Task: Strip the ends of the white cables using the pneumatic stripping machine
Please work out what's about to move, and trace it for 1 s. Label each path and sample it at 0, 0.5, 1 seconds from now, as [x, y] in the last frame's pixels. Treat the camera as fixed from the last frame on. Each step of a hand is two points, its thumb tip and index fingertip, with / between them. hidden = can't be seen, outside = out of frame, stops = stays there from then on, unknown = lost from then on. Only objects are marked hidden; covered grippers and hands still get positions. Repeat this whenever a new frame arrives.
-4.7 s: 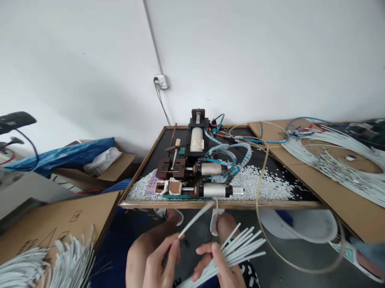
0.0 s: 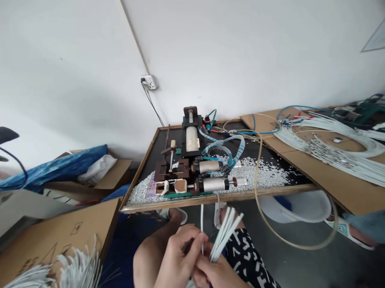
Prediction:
bundle of white cables: [220, 243] [223, 245] [234, 246]
single white cable: [202, 232] [190, 225] [174, 221]
left hand: [207, 231]/[206, 249] [194, 227]/[198, 234] [176, 200]/[181, 204]
right hand: [194, 248]/[195, 266] [201, 232]/[189, 240] [217, 230]/[204, 232]

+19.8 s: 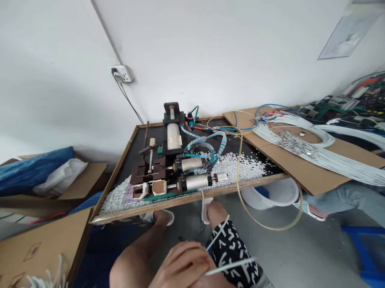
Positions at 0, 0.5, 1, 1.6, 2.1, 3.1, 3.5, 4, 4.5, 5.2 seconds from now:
bundle of white cables: hidden hidden hidden hidden hidden outside outside outside [182, 286] [183, 269]
single white cable: [215, 238] [184, 228] [181, 238] hidden hidden hidden hidden hidden hidden hidden
single white cable: hidden [209, 249] [213, 264] [157, 238] [154, 240] [158, 242] [179, 254] hidden hidden hidden
left hand: [200, 276]/[213, 263] [184, 239]/[188, 233] [175, 238]/[179, 225] [157, 221]/[163, 226] [152, 214]/[158, 220] [155, 215]/[162, 216] [177, 262]/[179, 249] [174, 262]/[175, 253] [174, 247]/[169, 245] [182, 234]/[177, 221]

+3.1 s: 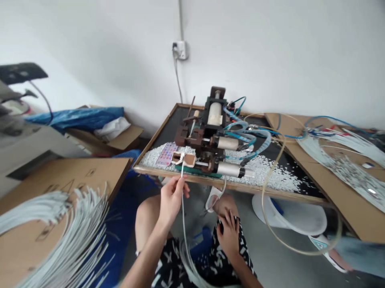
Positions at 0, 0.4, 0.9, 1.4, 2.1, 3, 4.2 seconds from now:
bundle of white cables: [196, 276] [196, 276] [203, 273] [198, 240] [202, 228] [206, 270] outside
single white cable: [183, 200] [189, 219] hidden hidden hidden hidden hidden
left hand: [185, 178]/[189, 182] [187, 224]/[189, 216] [184, 223]/[185, 217] [185, 212]/[180, 209] [196, 204]/[192, 193] [149, 239]/[151, 237] outside
right hand: [221, 225]/[218, 218] [209, 236]/[205, 234] [180, 270]/[184, 269] [178, 276]/[175, 255] [177, 274]/[176, 265] [188, 252]/[192, 262] outside

